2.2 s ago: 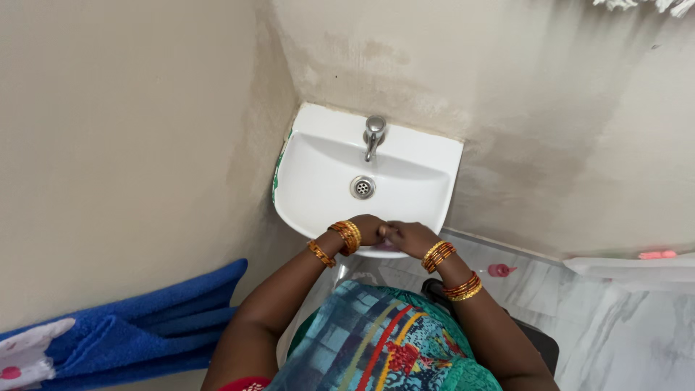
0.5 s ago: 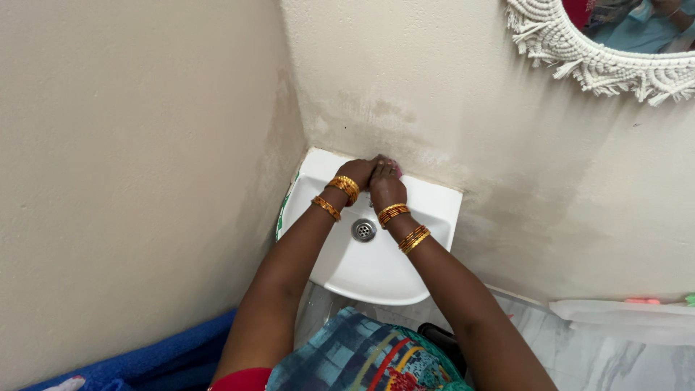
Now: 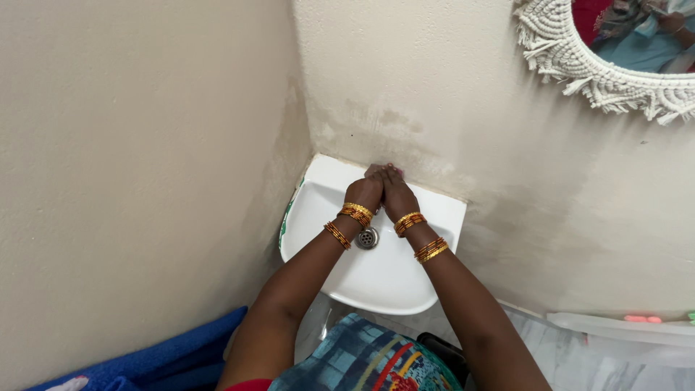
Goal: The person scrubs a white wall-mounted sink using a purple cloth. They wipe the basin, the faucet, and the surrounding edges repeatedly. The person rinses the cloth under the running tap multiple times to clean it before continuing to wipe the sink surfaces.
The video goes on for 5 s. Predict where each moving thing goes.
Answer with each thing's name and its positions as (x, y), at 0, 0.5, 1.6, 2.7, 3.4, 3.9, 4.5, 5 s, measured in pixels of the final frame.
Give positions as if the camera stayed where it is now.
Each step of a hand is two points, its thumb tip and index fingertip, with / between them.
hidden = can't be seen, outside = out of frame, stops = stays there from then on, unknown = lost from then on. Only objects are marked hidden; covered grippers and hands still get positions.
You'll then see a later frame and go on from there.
purple cloth: (395, 173) (391, 170) (393, 180) (391, 190) (375, 196) (372, 205) (372, 211) (366, 268)
left hand: (377, 189)/(375, 180) (381, 184)/(388, 169) (385, 185)/(380, 172) (385, 180)/(392, 164) (368, 216)/(368, 198) (368, 201)/(368, 209) (372, 219)/(371, 213) (362, 260)/(367, 243)
right hand: (383, 191)/(381, 169) (383, 192)/(388, 175) (387, 189)/(387, 161) (394, 184)/(393, 168) (369, 217)/(372, 196) (378, 213)/(373, 196) (378, 222)/(372, 201) (366, 262)/(365, 255)

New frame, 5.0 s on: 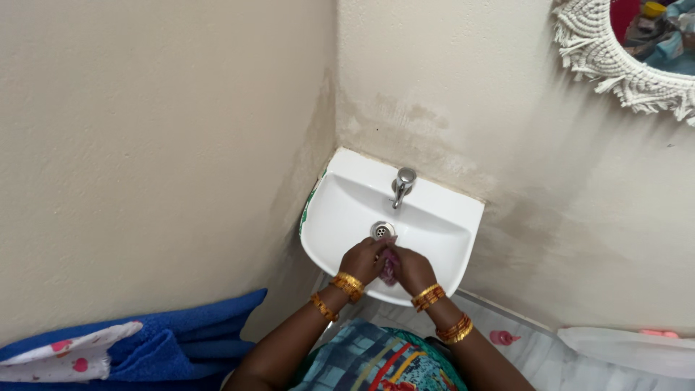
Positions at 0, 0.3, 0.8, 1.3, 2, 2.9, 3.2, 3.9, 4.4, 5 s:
purple cloth: (388, 263) (389, 268) (388, 266) (381, 250) (376, 246) (401, 239) (426, 167) (414, 160) (407, 165) (399, 171)
left hand: (384, 254)/(391, 238) (384, 267)/(385, 251) (391, 272)/(378, 248) (381, 256)/(367, 232) (382, 254)/(358, 224) (387, 233)/(381, 225) (406, 175)/(404, 165) (405, 182)/(403, 168) (403, 177)/(400, 169) (395, 178)/(396, 153)
right hand: (388, 257)/(386, 250) (384, 286)/(389, 251) (397, 285)/(396, 252) (410, 271)/(416, 237) (377, 283)/(386, 235) (420, 220)/(407, 209) (451, 177)/(440, 167) (410, 168)/(409, 160) (405, 175)/(407, 167) (399, 175)/(400, 166)

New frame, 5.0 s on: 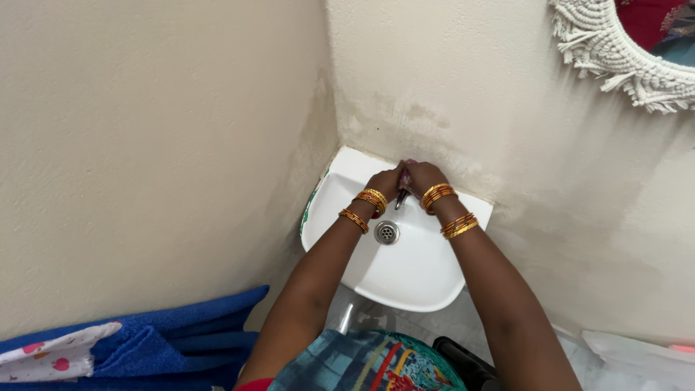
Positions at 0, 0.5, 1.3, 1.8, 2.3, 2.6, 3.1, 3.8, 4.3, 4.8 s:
purple cloth: (405, 178) (417, 172) (406, 175) (414, 169) (407, 168) (414, 179) (397, 198) (385, 228) (364, 153) (365, 151)
left hand: (401, 185)/(402, 159) (397, 186)/(399, 168) (405, 183)/(403, 165) (403, 179)/(405, 164) (401, 170)/(403, 157) (406, 188)/(411, 171) (385, 207)/(394, 189) (378, 221)/(386, 214) (344, 176)/(344, 158) (353, 166)/(353, 151)
right hand: (404, 182)/(405, 173) (409, 189)/(408, 172) (402, 178)/(401, 168) (407, 179)/(412, 164) (407, 171)/(413, 159) (414, 189)/(416, 176) (406, 210)/(402, 194) (388, 225)/(391, 209) (365, 180)/(359, 159) (361, 173)/(352, 153)

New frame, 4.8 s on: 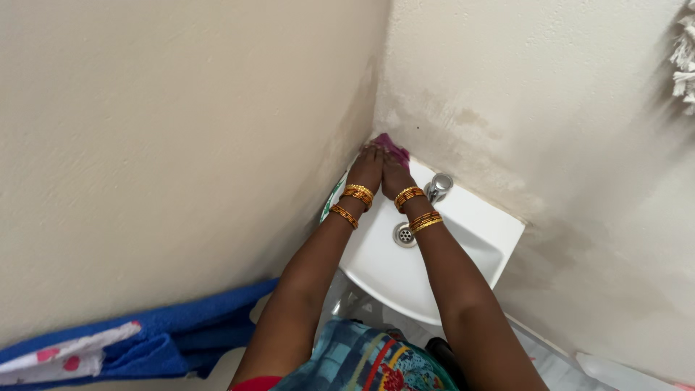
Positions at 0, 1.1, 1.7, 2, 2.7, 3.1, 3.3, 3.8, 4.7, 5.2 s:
purple cloth: (391, 150) (400, 151) (421, 166) (418, 169) (391, 165) (389, 168) (393, 174) (404, 272) (448, 200) (461, 198)
left hand: (377, 165)/(378, 148) (385, 170)/(393, 149) (406, 192)/(418, 167) (403, 197)/(414, 172) (369, 178)/(371, 157) (370, 187)/(371, 166) (377, 194)/(378, 172) (403, 287)/(404, 265) (440, 225)/(445, 203) (455, 209)/(454, 189)
right hand: (384, 173)/(377, 150) (376, 185)/(387, 148) (397, 206)/(408, 168) (389, 209)/(405, 171) (356, 198)/(369, 157) (376, 191)/(378, 168) (382, 195)/(385, 174) (408, 268)/(403, 266) (447, 241)/(452, 206) (432, 229)/(452, 196)

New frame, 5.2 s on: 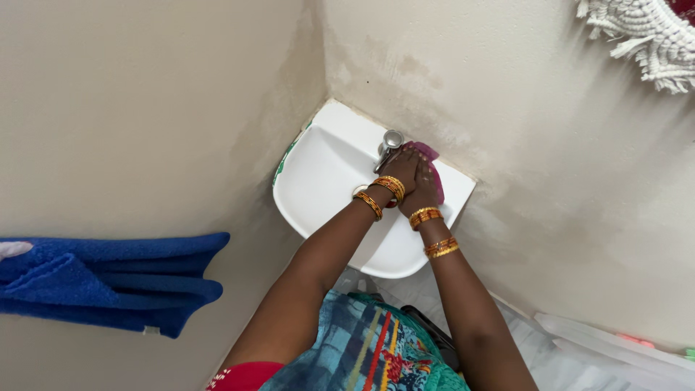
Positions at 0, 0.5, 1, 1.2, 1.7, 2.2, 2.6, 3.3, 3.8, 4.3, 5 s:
purple cloth: (425, 157) (422, 164) (441, 171) (444, 171) (455, 179) (450, 184) (433, 172) (425, 167) (441, 174) (460, 188) (465, 215)
left hand: (419, 170)/(419, 150) (434, 179)/(428, 156) (458, 195)/(449, 167) (462, 195)/(455, 167) (470, 207)/(464, 179) (458, 204)/(455, 181) (443, 191)/(441, 169) (438, 188)/(429, 161) (461, 200)/(450, 170) (481, 223)/(472, 190) (480, 255)/(481, 223)
right hand: (395, 188)/(415, 154) (402, 201)/(409, 162) (418, 201)/(430, 168) (425, 201)/(436, 171) (425, 204)/(442, 173) (420, 203)/(439, 175) (410, 193)/(429, 169) (402, 209)/(414, 172) (419, 210)/(435, 180) (431, 220)/(447, 197) (429, 245)/(443, 233)

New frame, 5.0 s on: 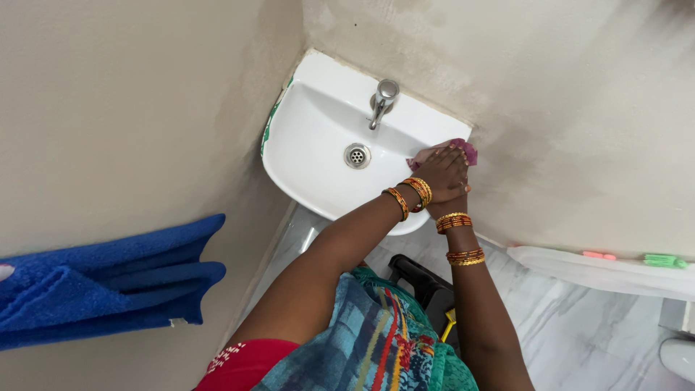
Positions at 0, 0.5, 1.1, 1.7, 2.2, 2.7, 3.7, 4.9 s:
purple cloth: (450, 153) (447, 162) (432, 185) (412, 207) (383, 227) (342, 233) (316, 223) (364, 190)
left hand: (467, 190)/(466, 160) (466, 201)/(462, 170) (449, 227)/(450, 191) (424, 249)/(426, 212) (399, 266)/(397, 235) (366, 266)/(359, 240) (313, 219)/(294, 191) (269, 234)/(264, 209)
right hand: (417, 187)/(429, 175) (417, 195)/(432, 174) (405, 216)/(417, 203) (384, 237)/(406, 214) (361, 251)/(382, 228) (328, 265)/(334, 244) (306, 246)/(305, 237) (338, 217)/(349, 202)

